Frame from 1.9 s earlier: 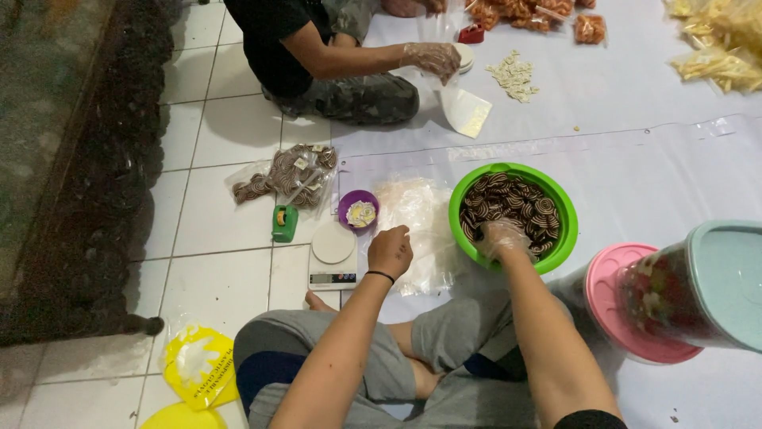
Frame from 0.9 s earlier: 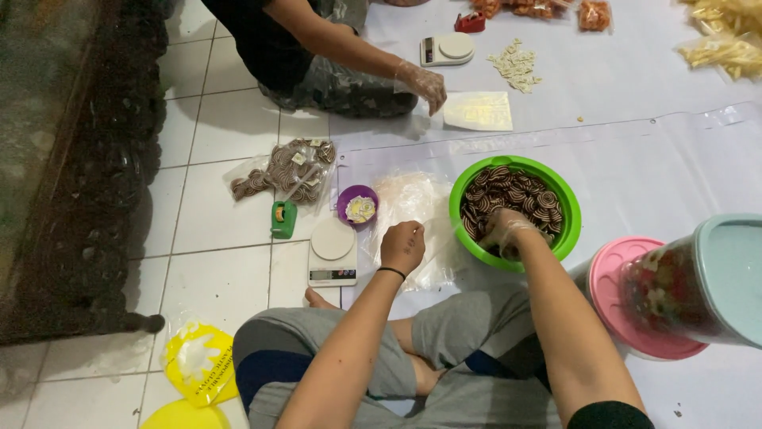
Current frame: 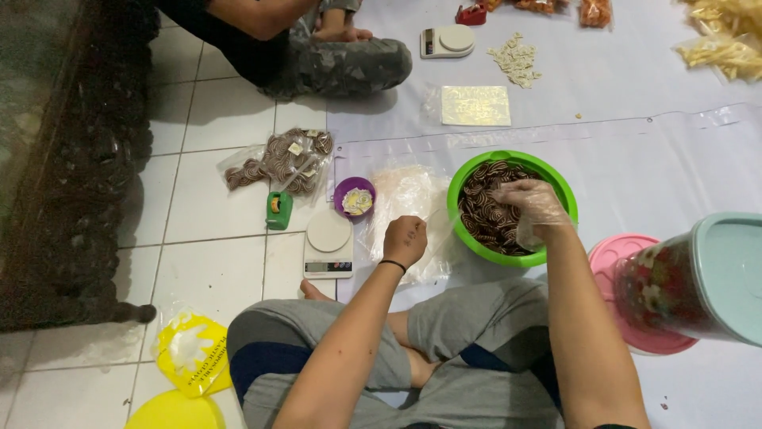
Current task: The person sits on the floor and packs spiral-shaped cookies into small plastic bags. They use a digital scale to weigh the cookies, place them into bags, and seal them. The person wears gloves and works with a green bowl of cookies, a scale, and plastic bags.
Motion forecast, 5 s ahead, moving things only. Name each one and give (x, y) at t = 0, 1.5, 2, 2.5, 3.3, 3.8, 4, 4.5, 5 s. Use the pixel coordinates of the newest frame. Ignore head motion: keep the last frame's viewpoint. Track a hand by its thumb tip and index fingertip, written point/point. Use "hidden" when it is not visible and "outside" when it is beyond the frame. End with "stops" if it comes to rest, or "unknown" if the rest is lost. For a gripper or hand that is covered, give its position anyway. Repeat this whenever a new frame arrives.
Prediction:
clear plastic cookie bag: (429, 241) (388, 232) (384, 236) (399, 229) (404, 232) (416, 234) stops
small handful of spiral cookies: hidden hidden hidden hidden hidden (487, 199) (469, 191) (410, 220) (428, 229)
left hand: (421, 226)/(424, 238) (375, 216)/(383, 233) (372, 223)/(374, 241) (391, 213)/(395, 230) (395, 220)/(400, 221) (407, 219)/(415, 233) (409, 218)/(418, 232) (402, 220)/(411, 234) (402, 220)/(409, 223)
right hand: (494, 197)/(500, 189) (416, 228)/(412, 209) (421, 227)/(422, 223) (414, 231)/(415, 212) (495, 230)/(489, 220) (482, 211)/(483, 200) (459, 202)/(460, 189) (415, 223)/(416, 213) (419, 242)/(415, 228)

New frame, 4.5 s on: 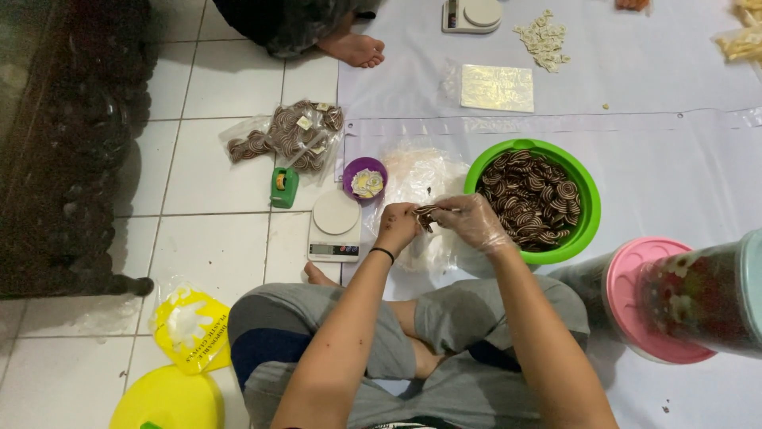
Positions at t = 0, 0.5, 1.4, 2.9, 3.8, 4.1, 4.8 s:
clear plastic cookie bag: (424, 223) (424, 225) (379, 226) (383, 226) (402, 214) (387, 214) (343, 210)
small handful of spiral cookies: (426, 212) (443, 221) hidden hidden hidden hidden hidden
left hand: (415, 210)/(423, 225) (414, 209)/(421, 213) (367, 206)/(378, 211) (376, 205)/(386, 219) (392, 230)/(383, 192) (385, 209)/(393, 205) (297, 201)/(301, 205)
right hand: (432, 216)/(433, 204) (432, 234)/(429, 219) (399, 215)/(402, 196) (395, 217)/(390, 200) (430, 199)/(421, 196) (411, 182)/(403, 176) (355, 194)/(356, 193)

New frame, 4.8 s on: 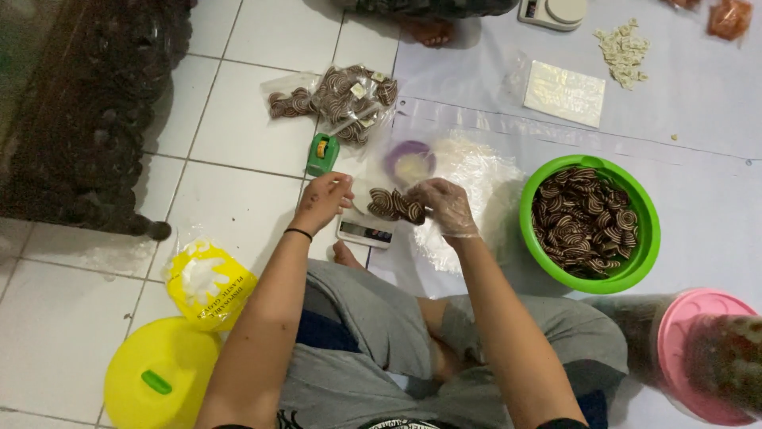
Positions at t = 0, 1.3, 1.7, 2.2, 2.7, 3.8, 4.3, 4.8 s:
clear plastic cookie bag: (396, 198) (372, 195) (373, 193) (450, 199) (460, 234) (490, 245) (477, 238) (471, 238)
left hand: (351, 179)/(351, 182) (345, 182)/(346, 184) (346, 184)/(347, 187) (396, 188)/(398, 202) (457, 192)/(451, 203) (490, 212)/(485, 233) (472, 210)/(469, 229) (477, 215)/(481, 237)
right hand: (417, 184)/(416, 182) (407, 185)/(413, 186) (402, 183)/(404, 180) (462, 202)/(466, 201) (471, 248)/(471, 244) (545, 218)/(546, 212) (556, 214)/(557, 203) (476, 230)/(480, 231)

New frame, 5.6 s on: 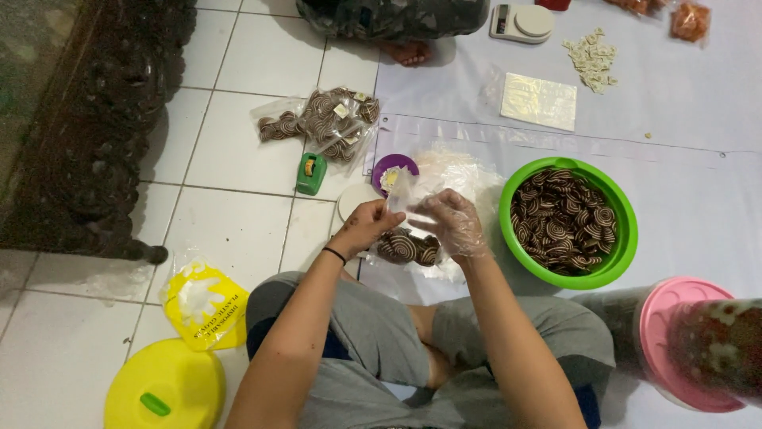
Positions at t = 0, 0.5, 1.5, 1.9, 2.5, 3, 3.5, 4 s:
clear plastic cookie bag: (405, 236) (378, 224) (368, 225) (357, 208) (357, 206) (358, 206) (358, 207) (419, 214)
left hand: (405, 214)/(392, 226) (366, 198)/(372, 213) (359, 202)/(359, 207) (335, 186)/(334, 193) (325, 191)/(327, 194) (332, 194)/(332, 196) (335, 195)/(333, 197) (393, 197)/(381, 209)
right hand: (425, 200)/(431, 204) (430, 186)/(443, 184) (399, 172)/(420, 185) (367, 193)/(373, 191) (384, 197)/(388, 194) (383, 197)/(389, 195) (378, 198)/(382, 197) (425, 222)/(426, 220)

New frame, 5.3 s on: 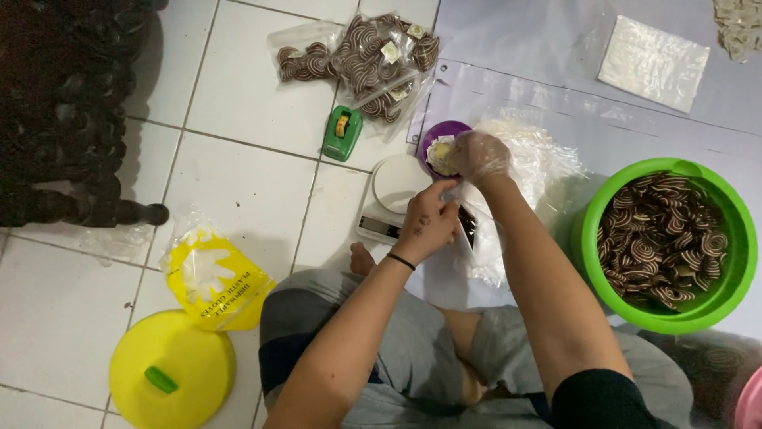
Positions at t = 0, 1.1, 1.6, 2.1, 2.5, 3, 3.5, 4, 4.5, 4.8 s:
clear plastic cookie bag: (466, 224) (483, 250) (454, 244) (459, 238) (498, 268) (478, 232) (463, 232) (452, 234) (451, 237) (460, 251)
left hand: (452, 202)/(453, 185) (490, 216)/(490, 225) (456, 214)/(461, 218) (441, 212)/(445, 210) (453, 216)/(433, 178) (460, 227)/(452, 212) (461, 220)/(461, 215) (461, 230)/(461, 206) (442, 204)/(450, 205) (441, 201)/(453, 213)
right hand: (457, 151)/(455, 151) (495, 243)/(496, 236) (457, 240)/(456, 231) (473, 280)/(505, 209) (526, 234)/(516, 246) (594, 225)/(592, 190) (539, 244)/(543, 225) (534, 282)/(552, 211) (549, 247)/(528, 235) (519, 273)/(504, 265)

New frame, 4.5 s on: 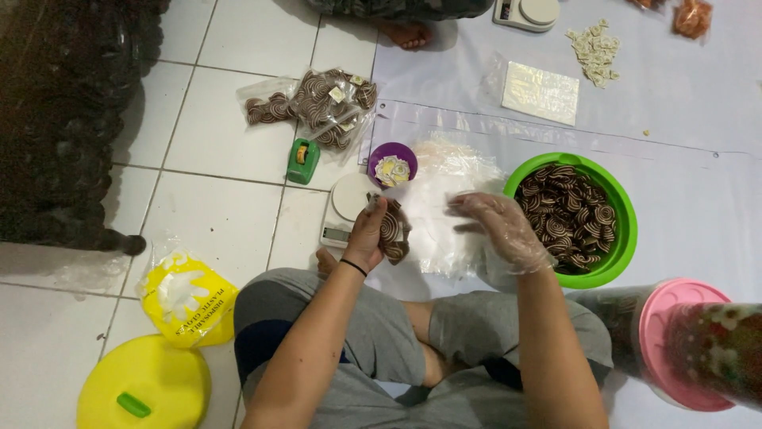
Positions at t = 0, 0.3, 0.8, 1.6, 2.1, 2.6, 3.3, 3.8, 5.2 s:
clear plastic cookie bag: (399, 226) (404, 230) (400, 228) (405, 232) (404, 229) (396, 226) (394, 219) (431, 233) (420, 229)
left hand: (387, 198)/(396, 202) (386, 195)/(399, 208) (386, 190)/(393, 214) (395, 195)/(400, 216) (389, 193)/(398, 205) (375, 187)/(390, 196) (372, 185)/(387, 205) (417, 216)/(400, 180) (414, 212)/(424, 217)
right hand: (457, 201)/(447, 202) (443, 229)/(434, 228) (443, 228)/(436, 219) (404, 233)/(409, 231) (423, 224)/(428, 223) (420, 226)/(416, 214) (420, 211)/(430, 221) (445, 236)/(452, 231) (455, 214)/(484, 188)

